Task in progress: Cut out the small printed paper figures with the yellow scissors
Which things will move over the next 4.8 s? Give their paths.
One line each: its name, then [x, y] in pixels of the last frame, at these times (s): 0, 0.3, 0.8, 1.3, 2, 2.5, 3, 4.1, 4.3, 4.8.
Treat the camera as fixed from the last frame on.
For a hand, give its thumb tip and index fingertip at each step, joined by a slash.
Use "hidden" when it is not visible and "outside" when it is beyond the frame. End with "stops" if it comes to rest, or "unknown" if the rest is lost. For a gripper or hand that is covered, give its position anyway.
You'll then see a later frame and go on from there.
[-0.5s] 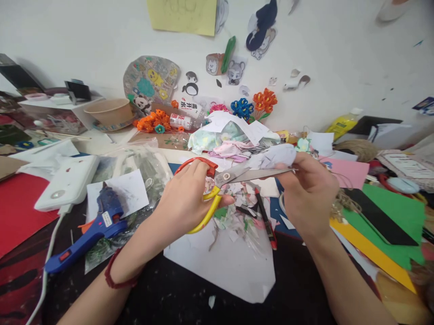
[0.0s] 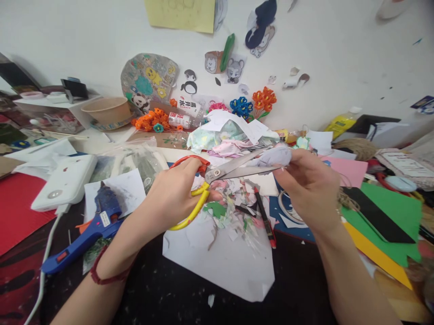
yellow and red handled scissors: [214, 175] [214, 177] [213, 180] [214, 182] [215, 183] [214, 184] [214, 184] [216, 186] stops
small printed paper figure: [275, 157] [276, 160] [287, 161] [291, 164] [293, 165] [294, 165] [297, 165] [301, 167] [301, 164] [287, 166]
left hand: [213, 188]/[200, 178] [215, 190]/[200, 181] [211, 194]/[192, 188] [212, 194]/[190, 191] [211, 196]/[190, 191] [211, 198]/[189, 194] [210, 197]/[188, 194] [210, 199]/[189, 194] [211, 199]/[192, 193] [212, 199]/[200, 192]
right hand: [272, 166]/[270, 161] [274, 169]/[274, 164] [282, 168]/[284, 164] [286, 170]/[291, 167] [287, 172]/[292, 168] [290, 172]/[295, 170] [293, 172]/[297, 170] [297, 172]/[302, 171] [295, 171]/[301, 168] [284, 173]/[285, 171]

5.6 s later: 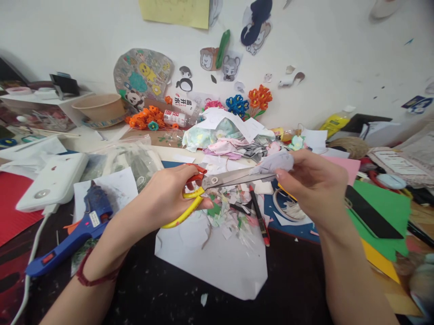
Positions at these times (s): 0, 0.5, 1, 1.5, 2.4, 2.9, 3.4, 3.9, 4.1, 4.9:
small printed paper figure: [275, 164] [278, 167] [281, 151] [275, 154] [256, 160] [254, 162] [255, 163] stops
left hand: [202, 197]/[194, 189] [206, 192]/[193, 191] [211, 190]/[198, 193] [207, 194]/[197, 188] [214, 187]/[201, 175] [213, 188]/[198, 180] [212, 189]/[196, 183] [216, 188]/[196, 185] stops
right hand: [274, 171]/[274, 168] [278, 166]/[279, 158] [278, 168]/[282, 145] [278, 165]/[276, 148] [265, 173]/[272, 134] [261, 175]/[268, 136] [263, 176]/[269, 136] [266, 175]/[271, 136] stops

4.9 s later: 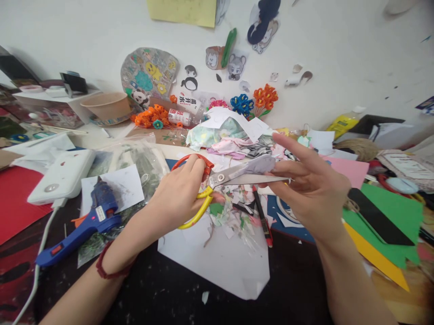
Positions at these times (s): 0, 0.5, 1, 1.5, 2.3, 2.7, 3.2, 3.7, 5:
yellow and red handled scissors: [217, 179] [217, 178] [191, 154] [198, 162] [191, 157] [200, 176] stops
small printed paper figure: [260, 165] [261, 164] [260, 165] [253, 169] [271, 158] [279, 156] [281, 158] stops
left hand: [222, 187]/[201, 182] [222, 187]/[203, 181] [225, 175]/[206, 170] [225, 183]/[206, 180] [205, 175]/[192, 160] [205, 189]/[181, 182] [205, 187]/[179, 186] [206, 189]/[180, 187] [196, 186]/[176, 186]
right hand: [268, 177]/[279, 137] [268, 175]/[278, 134] [264, 172]/[271, 141] [259, 177]/[266, 146] [275, 167]/[289, 134] [283, 164]/[301, 130] [285, 167]/[304, 129] [285, 167]/[301, 130] [286, 168]/[306, 130]

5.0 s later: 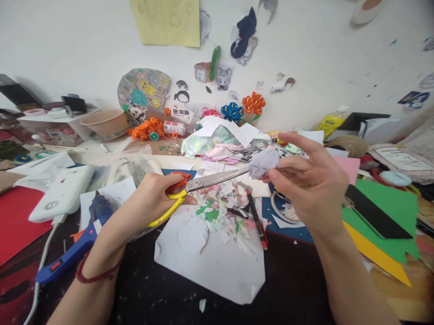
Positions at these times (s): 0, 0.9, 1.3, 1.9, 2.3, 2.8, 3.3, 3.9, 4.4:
yellow and red handled scissors: [193, 184] [194, 184] [194, 183] [194, 183] [194, 183] [194, 182] [191, 179] [191, 170] [194, 169]
small printed paper figure: [264, 162] [273, 163] [277, 161] [275, 162] [275, 162] [274, 162] [274, 160] [231, 181] [238, 178]
left hand: [189, 194]/[169, 195] [189, 195]/[180, 188] [175, 190]/[178, 190] [180, 189]/[178, 191] [185, 190]/[177, 191] [187, 191]/[175, 192] [186, 186]/[173, 188] [224, 191]/[198, 199] [220, 190]/[197, 200]
right hand: [266, 171]/[279, 136] [276, 171]/[294, 137] [276, 170]/[296, 136] [274, 170]/[294, 138] [275, 170]/[293, 139] [275, 170]/[294, 138] [276, 168]/[294, 137] [241, 190]/[238, 178] [245, 187]/[244, 163]

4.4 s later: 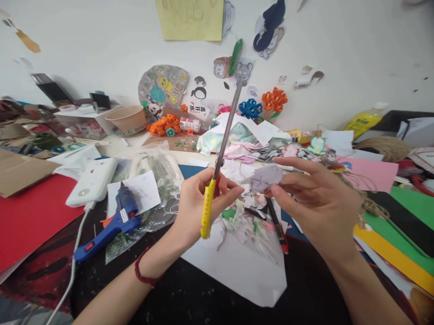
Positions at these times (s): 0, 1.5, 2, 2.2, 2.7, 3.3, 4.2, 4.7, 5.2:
yellow and red handled scissors: [218, 165] [229, 186] stops
small printed paper figure: [266, 177] [282, 169] [281, 169] [281, 168] [281, 169] [282, 169] stops
left hand: [245, 189]/[222, 197] [241, 202]/[218, 189] [241, 199]/[217, 189] [241, 200]/[218, 188] [240, 199]/[215, 190] [236, 203]/[218, 188] [235, 197]/[213, 190] stops
right hand: [272, 187]/[275, 161] [285, 179]/[308, 149] [284, 181]/[305, 152] [284, 180]/[304, 152] [285, 180]/[301, 156] [285, 180]/[306, 153] [286, 179]/[295, 165] [286, 179]/[296, 165] [286, 179]/[300, 162]

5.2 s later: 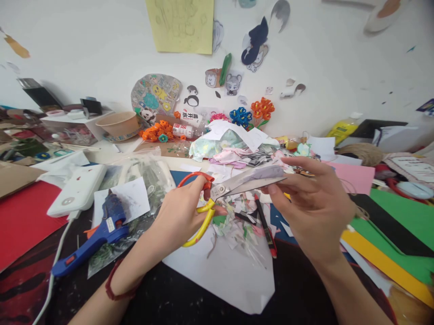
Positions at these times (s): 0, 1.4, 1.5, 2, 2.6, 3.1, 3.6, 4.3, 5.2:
small printed paper figure: [266, 173] [259, 175] [259, 174] [256, 175] [258, 175] [262, 175] [263, 176] [264, 176] [259, 177]
right hand: [268, 184]/[278, 169] [271, 180]/[271, 181] [269, 181]/[269, 184] [261, 185]/[261, 189] [263, 183]/[264, 185] [271, 181]/[271, 179] [271, 182]/[272, 178] [271, 182]/[271, 177] [263, 186]/[266, 189]

